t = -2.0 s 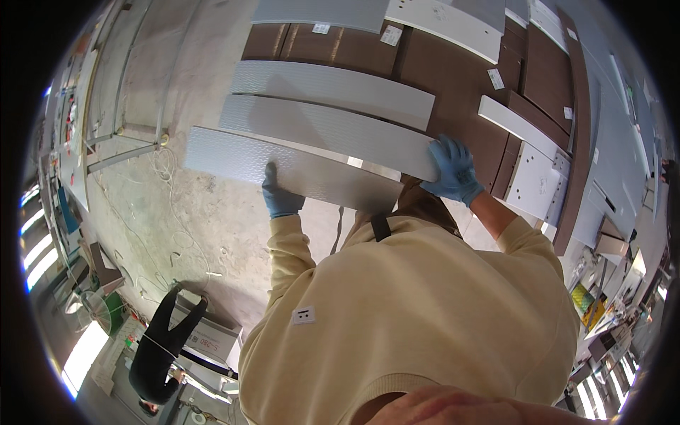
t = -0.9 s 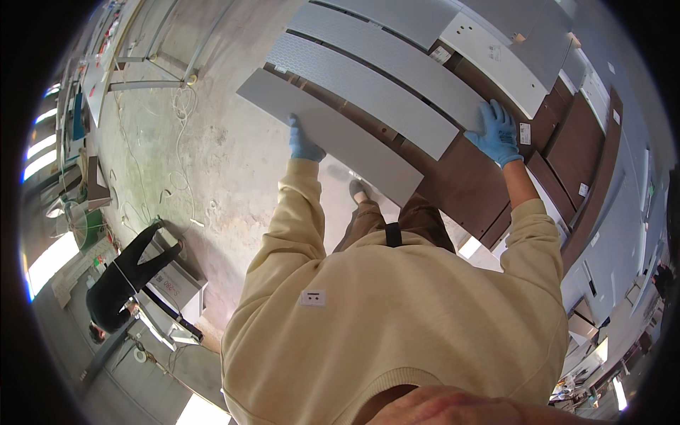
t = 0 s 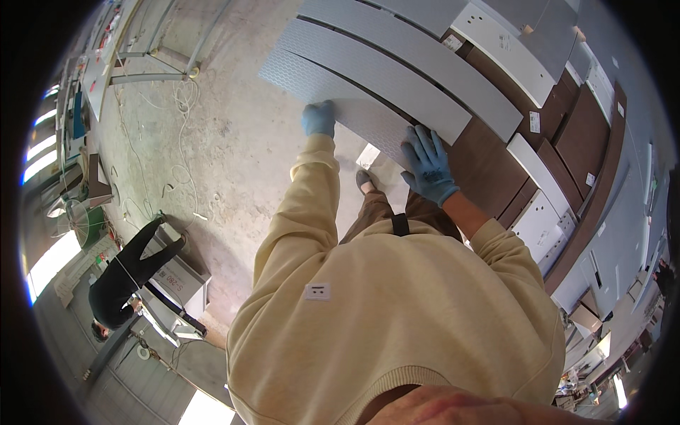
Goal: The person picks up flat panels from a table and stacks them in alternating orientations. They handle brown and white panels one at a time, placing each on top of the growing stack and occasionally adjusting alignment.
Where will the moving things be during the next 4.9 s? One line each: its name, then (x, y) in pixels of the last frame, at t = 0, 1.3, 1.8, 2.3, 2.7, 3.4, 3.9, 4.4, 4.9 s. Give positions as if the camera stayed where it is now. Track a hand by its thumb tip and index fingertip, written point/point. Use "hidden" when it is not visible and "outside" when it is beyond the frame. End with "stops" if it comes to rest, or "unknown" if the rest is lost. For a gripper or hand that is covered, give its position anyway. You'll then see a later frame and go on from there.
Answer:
left hand: (327, 100)/(324, 107) (312, 89)/(318, 95) (317, 90)/(315, 90) (323, 90)/(316, 87) (318, 88)/(312, 87) (309, 89)/(298, 93) (304, 83)/(290, 90) unknown
right hand: (406, 174)/(405, 146) (410, 164)/(410, 135) (344, 86)/(348, 55) (337, 81)/(335, 49) (336, 80)/(336, 49) unknown

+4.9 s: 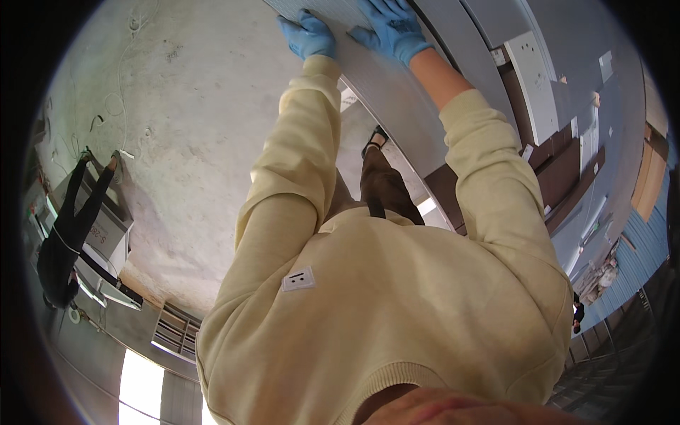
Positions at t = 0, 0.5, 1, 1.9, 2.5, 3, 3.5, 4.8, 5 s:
grey textured panel: (367, 66) (355, 62) (348, 66) (346, 64) (364, 70) (368, 80) (374, 79) hidden hidden
long grey textured panel: (467, 48) (458, 35) (455, 40) (457, 46) (478, 84) (478, 84) (478, 84) hidden hidden
grey textured panel: (412, 51) (396, 47) (396, 47) (396, 47) (396, 47) (396, 47) (396, 47) hidden hidden
left hand: (303, 11)/(282, 11) (377, 97)/(369, 97) (387, 107)/(374, 102) (388, 105)/(372, 100) (389, 101)/(386, 104) (381, 97)/(393, 102) (383, 86)/(388, 92) (409, 331)/(404, 326) (420, 334)/(415, 332)
right hand: (350, 33)/outside (457, 52)/(482, 42) (457, 60)/(479, 47) (456, 63)/(477, 49) (433, 120)/(452, 96) (409, 169)/(418, 146) (405, 171)/(422, 152) (400, 317)/(397, 310) (410, 324)/(406, 319)

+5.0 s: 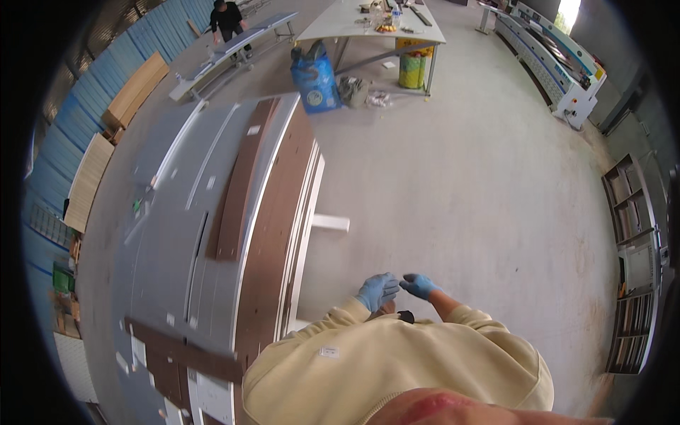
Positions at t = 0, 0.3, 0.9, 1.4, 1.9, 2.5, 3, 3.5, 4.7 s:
small brown grooved panel with label: hidden hidden (372, 6) (372, 6) (372, 6) (372, 8) (373, 3) outside (327, 61)
left hand: (391, 274)/(398, 277) (437, 191)/(438, 198) (405, 82)/(407, 87) (363, 37)/(361, 40) (361, 41)/(346, 40) (361, 46)/(346, 41) (361, 46)/(346, 42) (360, 36)/(347, 38) (347, 76)/(328, 91)
right hand: (400, 285)/(406, 279) (460, 257)/(464, 263) (443, 108)/(448, 113) (425, 36)/(427, 39) (392, 7)/(394, 9) (379, 9)/(385, 13) (382, 3)/(382, 4) outside (347, 51)/(334, 54)

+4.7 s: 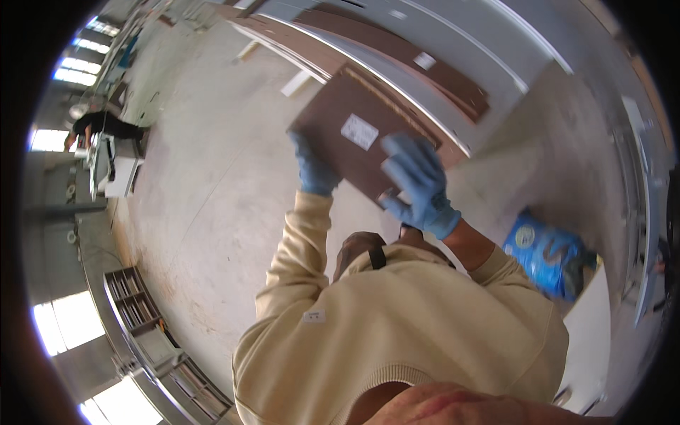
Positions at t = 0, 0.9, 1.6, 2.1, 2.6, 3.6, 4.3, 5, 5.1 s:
small brown grooved panel with label: (363, 133) (207, 44) (181, 26) (201, 14) (227, 1) outside stops
left hand: (291, 133)/(323, 115) (201, 72)/(211, 70) (178, 41)/(180, 41) (193, 21)/(199, 22) (219, 8)/(222, 9) (227, 8)/(230, 10) stops
right hand: (378, 196)/(386, 163) (223, 44)/(225, 44) (191, 16)/(194, 16) (207, 3)/(211, 3) outside (225, 9)/(231, 1) stops

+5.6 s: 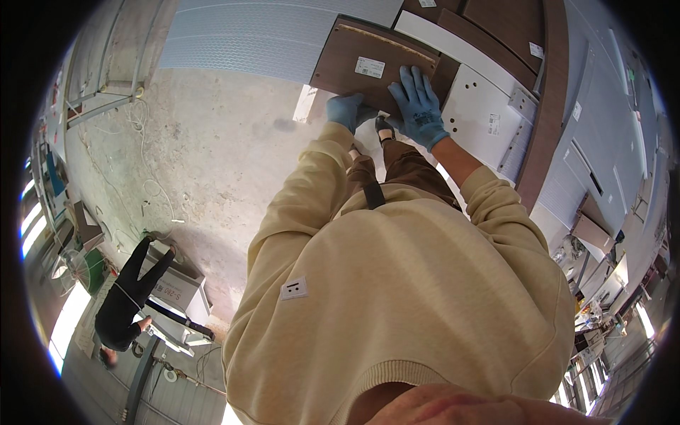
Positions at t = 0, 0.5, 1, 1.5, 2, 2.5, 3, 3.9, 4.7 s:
small brown grooved panel with label: (374, 67) (378, 69) (383, 71) (387, 73) (387, 73) (387, 75) (401, 79) (407, 82) (415, 84)
long narrow brown panel: (554, 96) (554, 96) (554, 96) (554, 96) (554, 96) (554, 96) (554, 96) (554, 96) (598, 129)
left hand: (361, 94)/(365, 95) (363, 94)/(368, 95) (365, 95)/(368, 93) (368, 97)/(371, 92) (360, 102)/(369, 106) (375, 102)/(382, 100) (390, 108)/(394, 108) (393, 110)/(397, 115) (423, 118)/(422, 128)
right hand: (389, 118)/(391, 86) (393, 118)/(394, 87) (395, 118)/(397, 89) (405, 124)/(408, 96) (411, 105)/(417, 82) (417, 69)/(429, 54) (427, 92)/(435, 71) (421, 132)/(427, 97) (523, 138)/(551, 137)

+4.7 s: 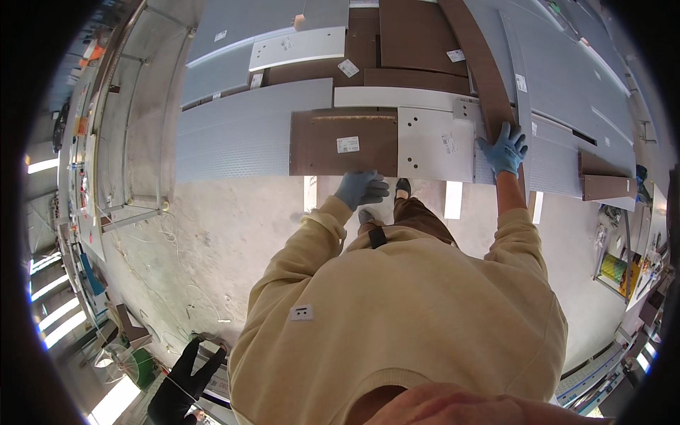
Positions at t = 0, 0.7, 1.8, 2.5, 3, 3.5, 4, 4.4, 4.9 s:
small brown grooved panel with label: (353, 143) (345, 123) stops
long narrow brown panel: (487, 74) (495, 79) (287, 134) (312, 158) (303, 156) (293, 155) (286, 156) (282, 156) (278, 154)
left hand: (374, 169)/(381, 177) (460, 74)/(461, 82) (294, 142)/(299, 138) (307, 177)/(306, 168) (297, 167)/(306, 165) (300, 167)/(307, 173) (232, 167)/(242, 174) (231, 162)/(239, 165) (234, 160)/(242, 164)
right hand: (481, 140)/(507, 122) (495, 135)/(515, 119) (383, 174)/(373, 137) (376, 182)/(357, 148) (376, 179)/(359, 148) (378, 174)/(363, 145) (385, 175)/(366, 143) (361, 172)/(350, 134) (351, 171)/(336, 138)

